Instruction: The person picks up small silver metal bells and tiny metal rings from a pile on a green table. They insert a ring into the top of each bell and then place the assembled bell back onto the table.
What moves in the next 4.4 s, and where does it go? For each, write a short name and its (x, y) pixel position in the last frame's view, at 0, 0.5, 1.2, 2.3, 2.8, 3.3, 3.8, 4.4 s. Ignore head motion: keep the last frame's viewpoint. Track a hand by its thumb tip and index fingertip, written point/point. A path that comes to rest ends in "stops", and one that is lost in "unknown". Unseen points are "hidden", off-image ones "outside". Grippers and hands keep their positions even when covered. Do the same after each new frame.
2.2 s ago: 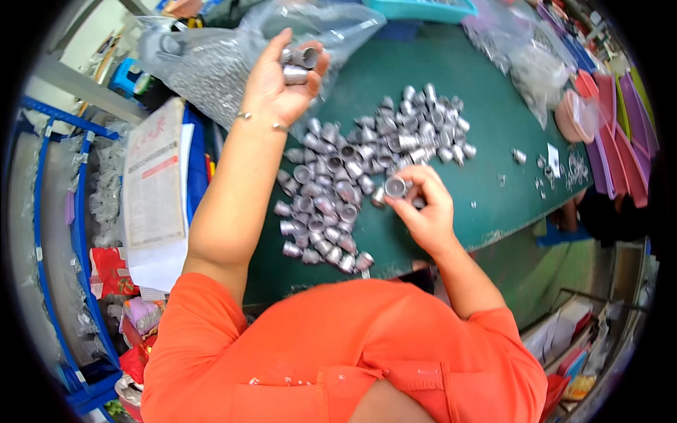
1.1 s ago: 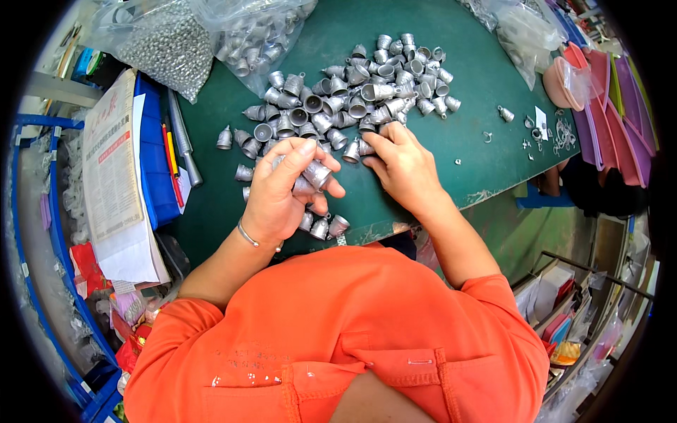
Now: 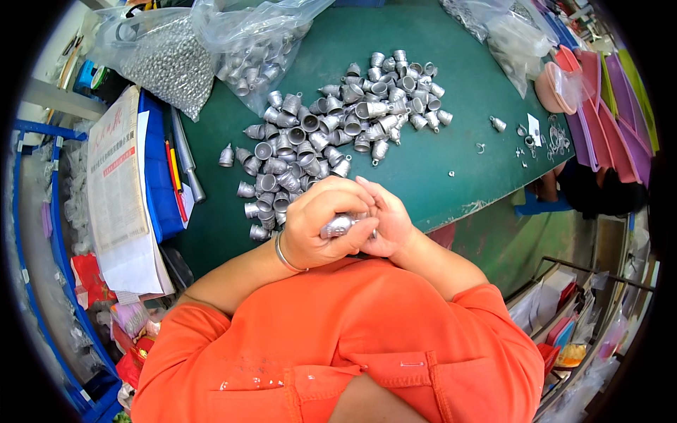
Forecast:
handful of silver bells: (338, 226) (445, 239) hidden hidden hidden hidden hidden hidden
silver bell: (335, 238) (335, 238) (335, 238) (335, 238) (340, 237) (354, 205) (367, 174) (375, 173)
left hand: (371, 224)/(365, 209) (321, 185)/(316, 176) (328, 238)/(314, 181) (276, 156)/(283, 173) (297, 174)/(293, 173) (356, 257)/(364, 244) (353, 221)/(357, 213) (333, 205)/(332, 200)
right hand: (365, 174)/(336, 193) (469, 215)/(445, 221) (376, 190)/(356, 175) (344, 204)/(342, 190) (348, 211)/(340, 192) (370, 173)/(363, 167) (366, 184)/(372, 163) (394, 171)/(372, 153)

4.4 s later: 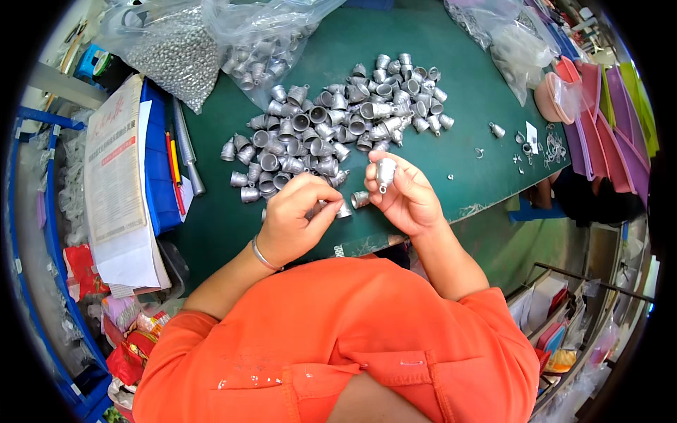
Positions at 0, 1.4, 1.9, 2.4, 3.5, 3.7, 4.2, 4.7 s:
silver bell: (385, 172) hidden (377, 199) hidden hidden hidden hidden hidden
silver bell: (361, 199) (340, 209) (359, 201) (373, 195) (350, 183) (363, 183) (398, 221) hidden
handful of silver bells: hidden (292, 196) (307, 207) (319, 204) (301, 201) (291, 196) (415, 234) hidden
left hand: (336, 203)/(335, 198) (312, 189)/(311, 182) (330, 203)/(330, 196) (335, 208)/(331, 196) (328, 203)/(324, 187) (320, 194)/(313, 184) (341, 187)/(337, 183) (305, 176)/(304, 170)
right hand: (398, 172)/(376, 153) (362, 215)/(344, 209) (362, 216)/(351, 197) (358, 204)/(354, 200) (365, 188)/(363, 161) (380, 185)/(363, 157) (420, 211)/(399, 204) (449, 237)/(448, 236)

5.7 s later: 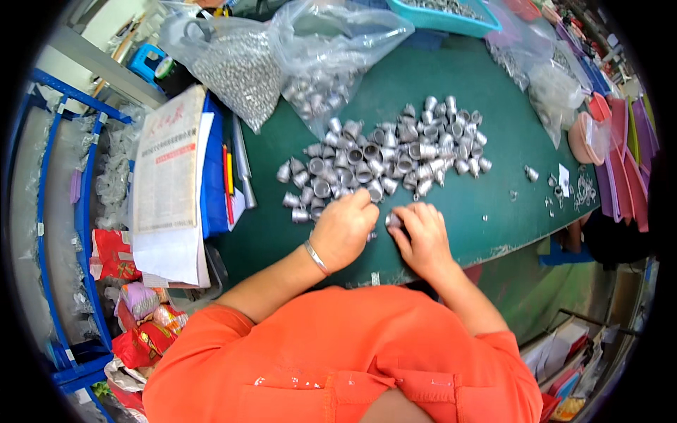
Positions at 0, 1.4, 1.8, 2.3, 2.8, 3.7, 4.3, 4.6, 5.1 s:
pile of silver bells: (383, 157) (395, 152) (398, 148) (391, 144) (391, 144) (391, 144) (398, 150) (388, 149) (400, 148)
left hand: (368, 222)/(367, 222) (380, 239)/(360, 176) (390, 230)/(380, 166) unknown
right hand: (396, 230)/(399, 212) (393, 232)/(389, 209) (415, 220)/(411, 201) (411, 149)/(416, 145) (443, 145)/(441, 131) (472, 73)/(467, 74) (462, 117)/(462, 112) (440, 131)/(448, 117) (482, 130)/(481, 122)

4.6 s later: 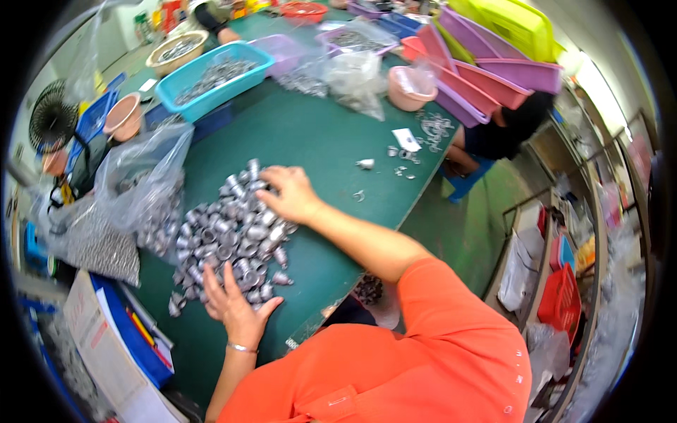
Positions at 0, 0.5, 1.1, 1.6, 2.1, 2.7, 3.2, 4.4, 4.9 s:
silver bell: (366, 164) (366, 164) (366, 164) (366, 164) (366, 164) (345, 167) hidden hidden hidden
left hand: (277, 302)/(226, 265) (282, 302)/(228, 267) (285, 296)/(245, 270) (279, 295)/(239, 267) (273, 296)/(234, 268) stops
right hand: (262, 194)/(263, 176) (299, 163)/(296, 157) (481, 130)/(479, 131) (425, 134)/(423, 134) (357, 196)/(356, 190) (341, 173)/(348, 162) (341, 183)/(340, 180) (400, 150)/(409, 145) (389, 147)/(393, 146)

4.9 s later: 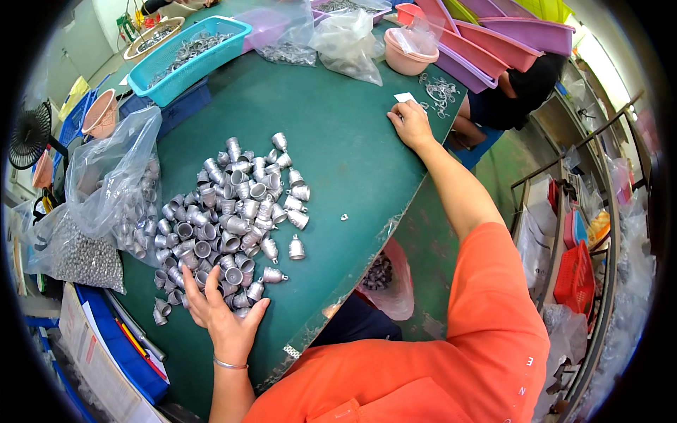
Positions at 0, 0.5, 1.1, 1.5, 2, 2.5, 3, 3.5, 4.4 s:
small metal scraps: (410, 121) (410, 121) (418, 114) (422, 112) (421, 109) (422, 111) (419, 115) (415, 121) (415, 121)
left hand: (260, 305)/(213, 270) (263, 305)/(214, 272) (259, 305)/(213, 270) (259, 305)/(214, 271) (263, 305)/(214, 270) (262, 305)/(214, 270) (260, 302)/(216, 269) (258, 297)/(223, 274) (258, 291)/(232, 280)
right hand: (391, 115)/(396, 114) (414, 100)/(419, 101) (408, 121)/(412, 117) (424, 104)/(425, 102) (424, 120)/(423, 116) (428, 120)/(429, 116) (404, 122)/(403, 119) (307, 232)/(296, 211) (251, 223)/(243, 208)

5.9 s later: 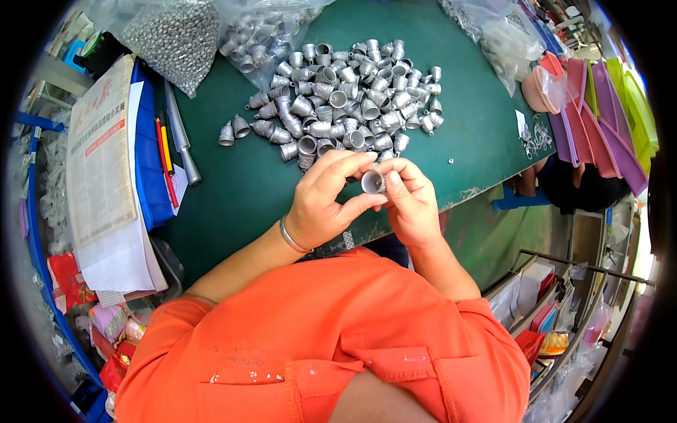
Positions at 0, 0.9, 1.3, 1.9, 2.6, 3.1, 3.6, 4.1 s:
silver bell: (373, 182) (350, 177) (342, 171) (338, 152) (329, 136) (385, 157) (363, 208) (364, 221)
silver bell: (401, 142) (402, 145) (410, 153) (377, 138) hidden hidden hidden hidden
left hand: (380, 197)/(372, 160) (365, 181)/(368, 160) (364, 182)/(355, 145) (352, 165)/(332, 136) (336, 149)/(309, 124) (341, 166)/(326, 135) (359, 178)/(381, 197) (376, 201)/(379, 214)
right hand: (396, 168)/(378, 172) (399, 153)/(410, 138) (404, 164)/(427, 133) (363, 138)/(362, 135) (344, 47)/(336, 26) (386, 171)/(377, 142) (424, 180)/(406, 170) (402, 176)/(397, 156)

